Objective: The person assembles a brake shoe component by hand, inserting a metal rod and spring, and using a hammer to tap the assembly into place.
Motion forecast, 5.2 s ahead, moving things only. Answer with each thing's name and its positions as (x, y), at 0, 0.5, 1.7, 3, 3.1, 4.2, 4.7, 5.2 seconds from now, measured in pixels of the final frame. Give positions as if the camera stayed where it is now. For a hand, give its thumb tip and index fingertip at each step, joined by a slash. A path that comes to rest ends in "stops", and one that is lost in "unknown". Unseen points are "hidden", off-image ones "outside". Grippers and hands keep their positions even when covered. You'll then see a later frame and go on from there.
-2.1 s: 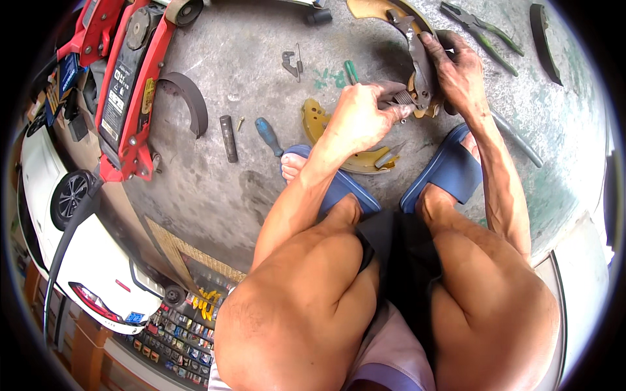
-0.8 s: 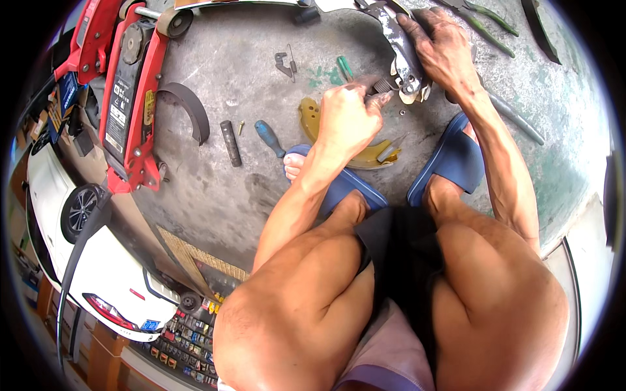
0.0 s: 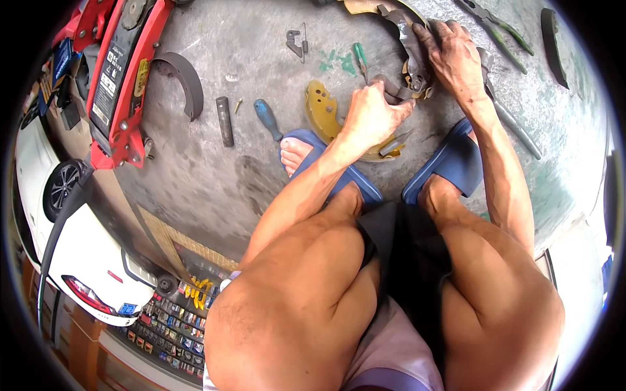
brake shoe with steel lever: (416, 41) (415, 44) (407, 30) (399, 24) (400, 25) (407, 40) (408, 47) (410, 47)
metal adjuster rod with coil spring: (403, 94) (406, 98) (411, 93) (411, 95) (412, 95) (403, 95) (394, 98) (392, 100)
left hand: (406, 106)/(386, 100) (412, 110)/(388, 104) (416, 112)/(386, 89) (426, 114)/(412, 117) (426, 113)/(413, 117) (403, 111)/(391, 103) (396, 111)/(384, 100) (393, 111)/(386, 97)
right hand: (419, 32)/(425, 23) (418, 130)/(434, 119) (419, 48)/(419, 43) (409, 49)/(405, 37) (409, 48)/(404, 37) (419, 59)/(418, 44) (436, 76)/(426, 64) (434, 84)/(424, 78)

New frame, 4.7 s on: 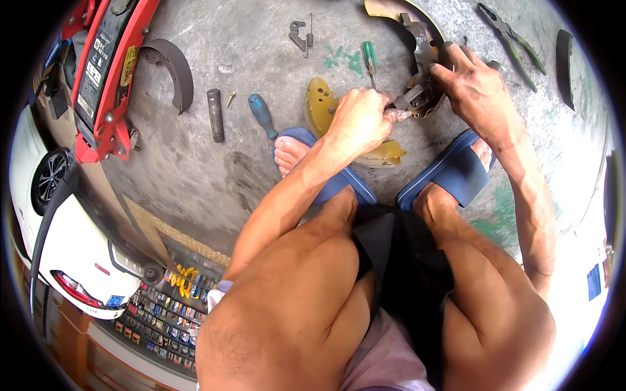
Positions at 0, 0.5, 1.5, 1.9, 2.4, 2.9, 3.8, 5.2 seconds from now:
brake shoe with steel lever: (426, 51) (428, 51) (429, 50) (428, 50) (427, 52) (423, 56) (425, 53) (490, 44)
metal adjuster rod with coil spring: (403, 102) (400, 103) (404, 102) (404, 103) (401, 106) (399, 104) (395, 105) (427, 96)
left hand: (404, 116)/(392, 102) (401, 115)/(394, 100) (410, 118)/(403, 99) (408, 119)/(401, 99) (410, 121)/(398, 101) (408, 119)/(395, 102) (399, 125)/(381, 103) (418, 116)/(405, 101)
right hand: (452, 86)/(443, 71) (448, 93)/(439, 86) (444, 100)/(432, 88) (442, 99)/(437, 91) (436, 101)/(426, 94) (446, 82)/(441, 60) (436, 49)/(445, 42) (525, 36)/(510, 27)

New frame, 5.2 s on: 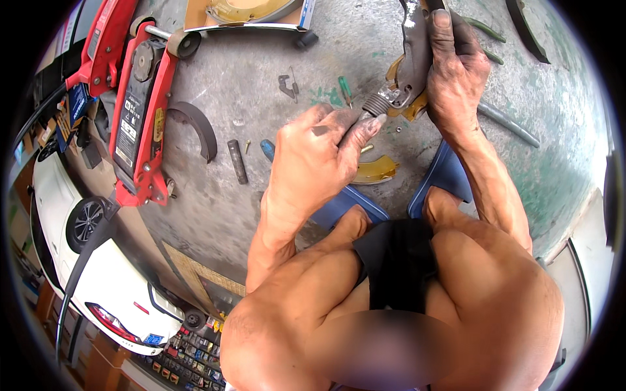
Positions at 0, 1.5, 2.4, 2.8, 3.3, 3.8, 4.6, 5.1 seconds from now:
brake shoe with steel lever: (417, 41) (428, 48) (424, 48) (431, 40) (417, 46) (417, 55) (415, 63) (420, 67)
metal adjuster rod with coil spring: (374, 108) (369, 119) (364, 123) (364, 129) (357, 135) (367, 127) (367, 142) (368, 154)
left hand: (370, 125)/(358, 117) (359, 135)/(352, 125) (347, 132)/(343, 130) (343, 136)/(338, 132) (334, 139)/(332, 137) (355, 134)/(351, 121) (370, 155)/(359, 136) (373, 167)/(353, 152)
right hand: (434, 16)/(431, 15) (445, 23)/(426, 36) (439, 27)/(425, 36) (444, 31)/(426, 32) (424, 37)/(420, 33) (424, 28)/(415, 32) (421, 45)/(409, 37) (429, 59)/(417, 52)

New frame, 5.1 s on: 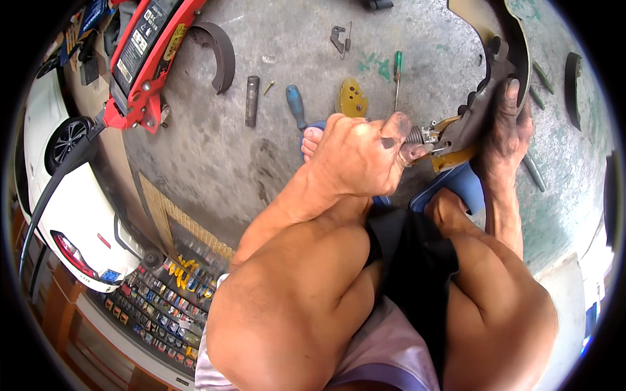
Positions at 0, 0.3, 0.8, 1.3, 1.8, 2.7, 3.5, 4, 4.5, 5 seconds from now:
brake shoe with steel lever: (494, 80) (499, 84) (473, 87) (460, 98) (483, 105) (501, 102) (469, 107) (473, 100) (474, 103) (486, 102)
metal adjuster rod with coil spring: (415, 136) (418, 140) (415, 142) (409, 158) (428, 168) (421, 163) (406, 168) (414, 164) (412, 165) (418, 165)
left hand: (415, 150)/(399, 128) (415, 154)/(395, 134) (424, 156)/(401, 144) (416, 172)/(408, 155) (421, 190)/(419, 167) (429, 182)/(412, 159) (420, 186)/(408, 166) (419, 192)/(411, 168) (424, 192)/(414, 157) (425, 191)/(420, 159)
right hand: (511, 80)/(492, 65) (515, 82)/(494, 66) (487, 69)/(473, 59) (472, 80)/(458, 66) (492, 101)/(474, 94) (470, 125)/(479, 94) (434, 129)/(450, 97) (439, 120)/(454, 89) (436, 114)/(459, 87) (448, 113)/(464, 89)

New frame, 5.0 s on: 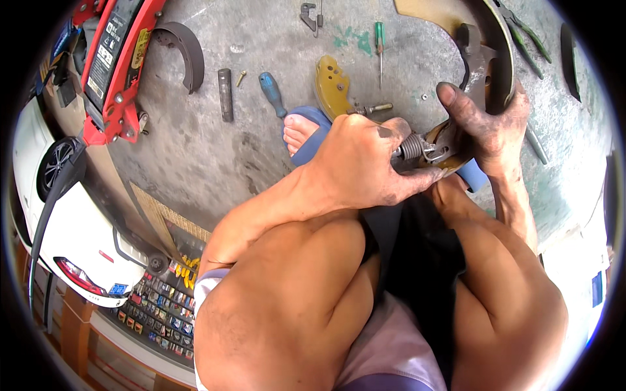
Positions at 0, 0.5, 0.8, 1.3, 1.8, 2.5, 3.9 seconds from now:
brake shoe with steel lever: (483, 72) (489, 70) (500, 76) (502, 75) (533, 79) (533, 77) (491, 58)
metal adjuster rod with coil spring: (411, 148) (410, 145) (411, 150) (419, 149) (426, 145) (423, 129) (431, 122)
left hand: (421, 175)/(412, 140) (420, 172)/(411, 140) (416, 177)/(413, 141) (411, 176)/(414, 151) (431, 180)/(426, 130) (396, 158)/(401, 122) (407, 128)/(407, 116)
right hand: (440, 88)/(455, 59) (448, 85)/(484, 37) (453, 97)/(479, 57) (464, 91)/(477, 60) (496, 95)/(503, 63) (487, 79)/(502, 58) (459, 59)/(474, 43)

